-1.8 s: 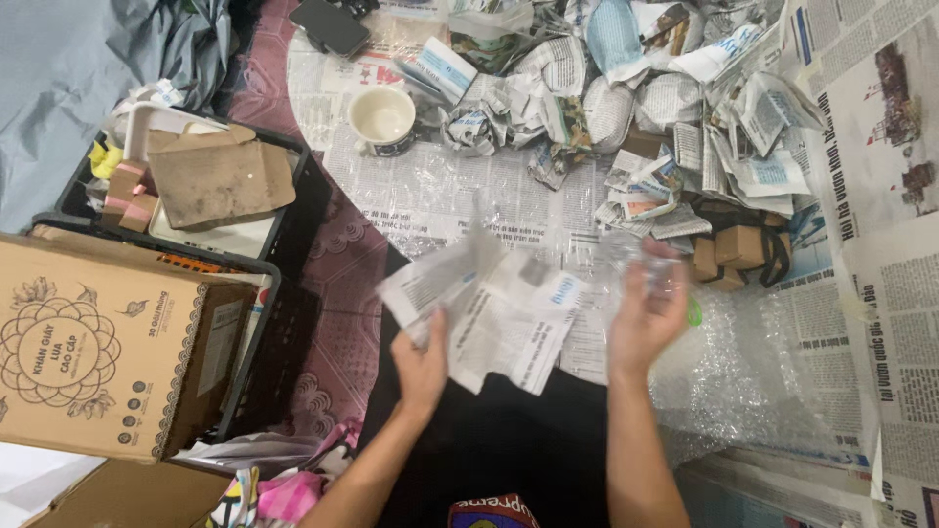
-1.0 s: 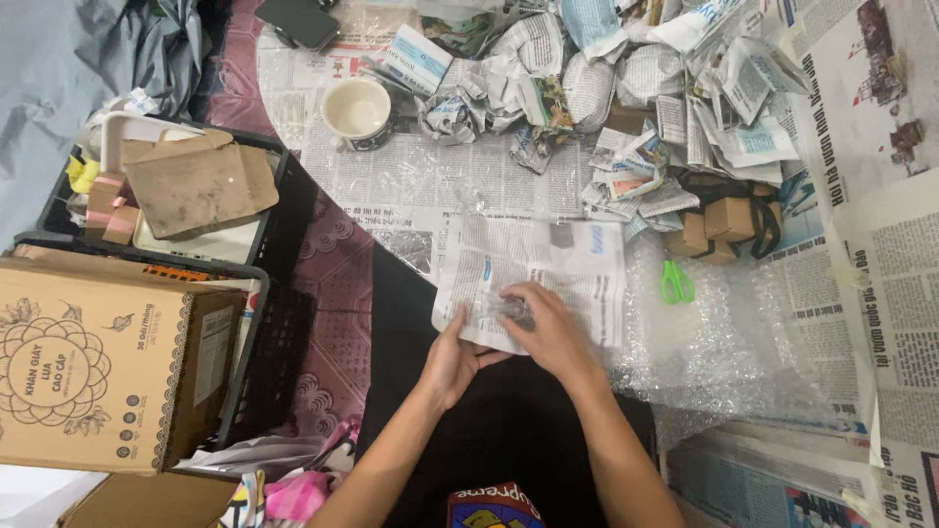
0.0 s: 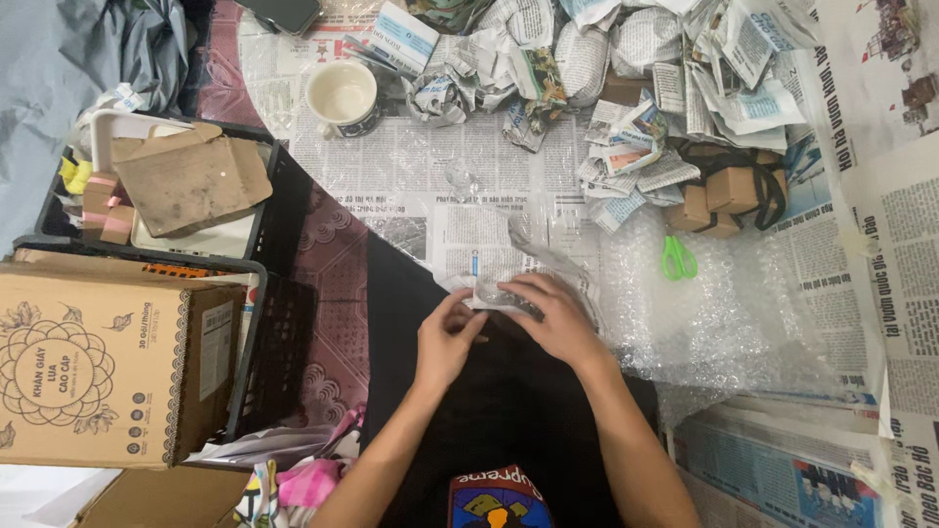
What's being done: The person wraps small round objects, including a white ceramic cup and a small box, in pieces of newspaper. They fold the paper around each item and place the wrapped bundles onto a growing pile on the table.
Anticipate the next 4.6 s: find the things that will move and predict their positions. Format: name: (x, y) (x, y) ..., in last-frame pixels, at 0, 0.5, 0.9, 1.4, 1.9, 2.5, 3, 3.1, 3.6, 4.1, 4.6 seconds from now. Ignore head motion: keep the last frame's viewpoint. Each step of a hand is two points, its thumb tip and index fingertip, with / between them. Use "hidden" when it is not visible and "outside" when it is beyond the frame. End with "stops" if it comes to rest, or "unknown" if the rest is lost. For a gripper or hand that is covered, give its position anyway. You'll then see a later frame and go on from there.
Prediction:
left hand: (485, 317)/(476, 292) (487, 314)/(481, 300) (481, 311)/(475, 295) (480, 308)/(450, 295) (483, 306)/(460, 281) (480, 310)/(460, 253) (487, 294)/(488, 281) (489, 290)/(488, 275) (483, 295)/(461, 276) (486, 297)/(464, 270) (490, 295)/(481, 276)
right hand: (505, 315)/(501, 286) (506, 314)/(503, 286) (504, 310)/(502, 286) (503, 308)/(499, 285) (504, 307)/(499, 283) (505, 300)/(501, 284) (514, 288)/(515, 271) (516, 285)/(517, 272) (514, 279)/(516, 266) (510, 279)/(511, 268) (510, 284)/(510, 273)

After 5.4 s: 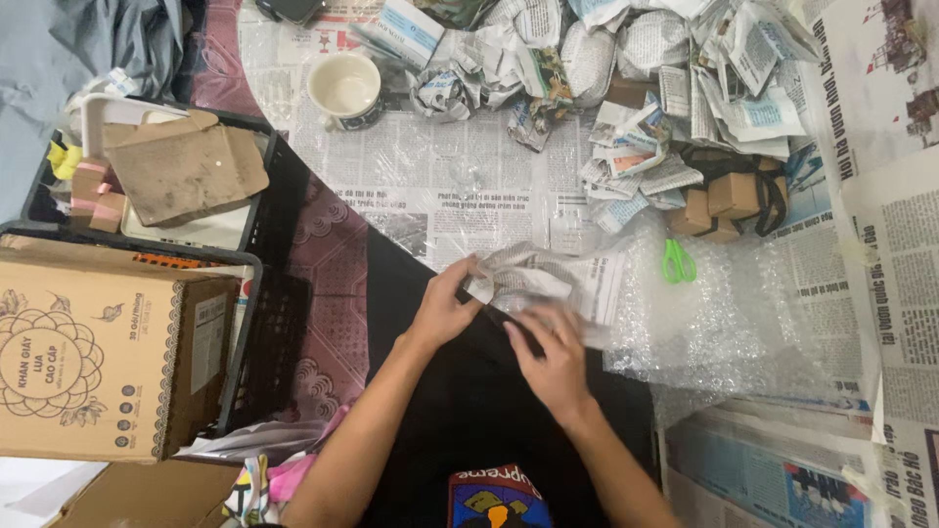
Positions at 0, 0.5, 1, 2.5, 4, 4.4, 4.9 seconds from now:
newspaper sheet with blue lettering: (540, 282) (546, 290) (530, 290) (511, 294) (487, 300) (488, 288) (503, 314)
left hand: (490, 291)/(483, 269) (498, 301)/(493, 283) (504, 307)/(502, 290) (495, 303)/(496, 293) (493, 279)/(490, 275) (514, 262)/(502, 270) (524, 258)/(525, 269)
right hand: (506, 326)/(510, 312) (549, 288)/(541, 277) (549, 303)/(545, 281) (521, 315)/(544, 280) (495, 332)/(520, 293) (501, 321)/(496, 312) (524, 307)/(489, 326)

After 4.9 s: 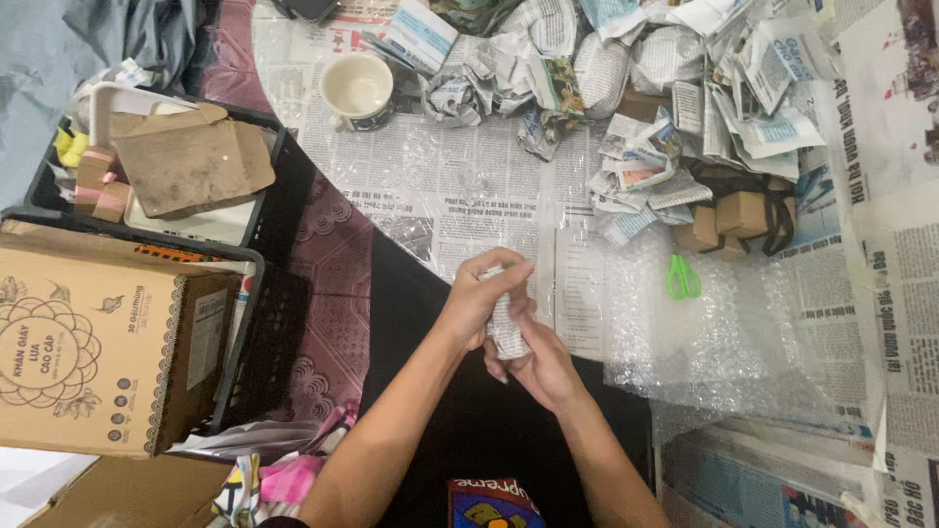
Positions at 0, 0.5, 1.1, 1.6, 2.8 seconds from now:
newspaper sheet with blue lettering: (508, 320) (529, 302) (519, 321) (524, 272) (552, 254)
left hand: (531, 264)/(531, 275) (576, 308)/(558, 298) (557, 304)/(554, 310) (562, 249)/(548, 285) (550, 224)/(585, 218)
right hand: (528, 313)/(492, 330) (508, 343)/(509, 318) (482, 346)/(490, 353) (492, 322)/(500, 315) (523, 287)/(550, 243)

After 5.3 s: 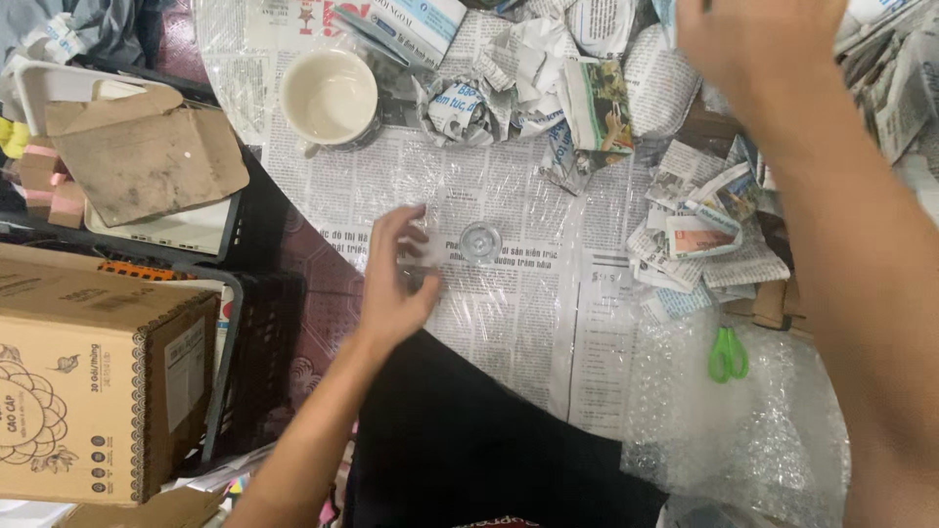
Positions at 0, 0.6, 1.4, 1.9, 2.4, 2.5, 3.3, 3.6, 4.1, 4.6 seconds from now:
small clear glass: (480, 242) (480, 242) (480, 242) (480, 242) (464, 272) (465, 293) (476, 357) (445, 355) (428, 354) (427, 353)
newspaper sheet with green photo: (597, 106) (594, 110) (574, 157) (567, 174) (575, 257) (573, 279) (560, 357) (544, 350) (524, 356) (549, 356)
left hand: (430, 272)/(424, 210) (440, 171)/(436, 123) (425, 82)/(432, 51) (460, 77)/(474, 57) (471, 256)/(468, 236) (459, 261)/(472, 253) (513, 360)/(496, 360) (483, 351)/(470, 350) (470, 348)/(451, 350) (460, 341)/(438, 340)
right hand: (714, 16)/(712, 5) (584, 170)/(603, 103) (602, 188)/(605, 171) (575, 222)/(573, 200) (621, 264)/(654, 250) (619, 287)/(656, 266) (625, 345)/(636, 325) (632, 374)/(640, 367) (598, 404)/(596, 395) (639, 405)/(646, 412)

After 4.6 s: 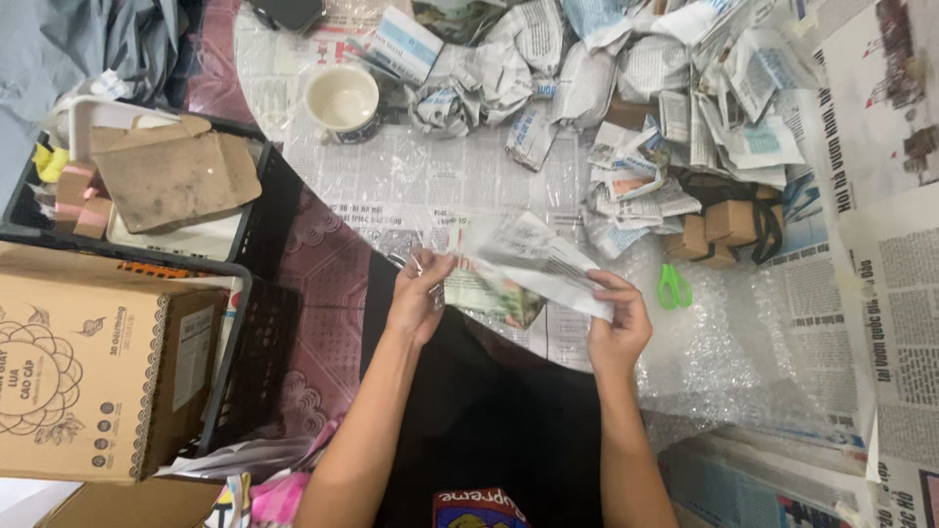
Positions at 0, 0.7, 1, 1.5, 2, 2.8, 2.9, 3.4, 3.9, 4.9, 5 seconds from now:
small clear glass: (421, 273) (422, 289) (416, 298) (386, 292) (483, 269) (492, 295) (500, 288) hidden hidden hidden hidden
newspaper sheet with green photo: (521, 270) (526, 277) (524, 275) (501, 280) (502, 245) (504, 239) (503, 234) (505, 222) (507, 223) (502, 215) (504, 215)
left hand: (448, 258)/(430, 261) (454, 297)/(443, 290) (440, 303)/(431, 298) (408, 300)/(394, 300) (473, 284)/(491, 253) (490, 305)/(496, 271) (484, 326)/(489, 264) (470, 305)/(483, 279) (485, 265)/(468, 245) (485, 265)/(433, 266) (487, 268)/(444, 264)
right hand: (596, 298)/(601, 295) (515, 349)/(537, 287) (501, 343)/(508, 296) (522, 341)/(501, 316) (524, 321)/(506, 311) (514, 317)/(511, 285) (515, 303)/(514, 280) (519, 277)/(521, 258) stops

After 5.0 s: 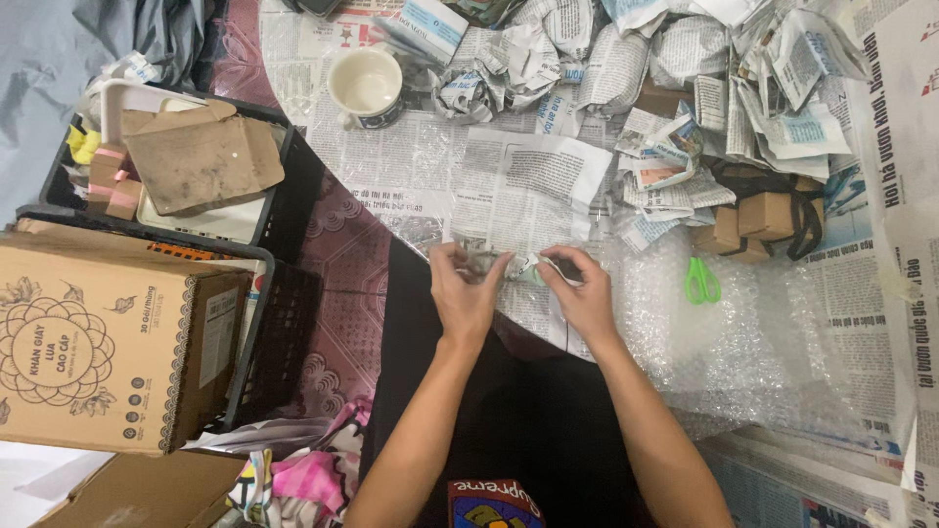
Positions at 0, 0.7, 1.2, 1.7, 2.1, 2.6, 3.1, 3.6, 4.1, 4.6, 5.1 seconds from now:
newspaper sheet with green photo: (528, 205) (524, 206) (525, 200) (528, 200) (529, 195) (542, 196) (542, 198) (540, 221) (540, 225) (548, 231) (547, 246)
left hand: (509, 259)/(465, 254) (501, 279)/(510, 258) (499, 251)/(485, 238) (501, 244)/(490, 232) (503, 245)/(497, 236) (508, 244)/(491, 224) (503, 248)/(504, 227) (509, 273)/(505, 247) (514, 273)/(510, 259) (514, 271)/(517, 251) (516, 283)/(524, 260)
right hand: (540, 267)/(543, 255) (540, 264)/(542, 255) (531, 250)/(546, 239) (523, 244)/(536, 244) (524, 266)/(524, 240) (521, 267)/(526, 234) (516, 263)/(524, 235) (515, 283)/(521, 255) (515, 286)/(521, 262) (516, 287)/(519, 264) (516, 286)/(533, 257)

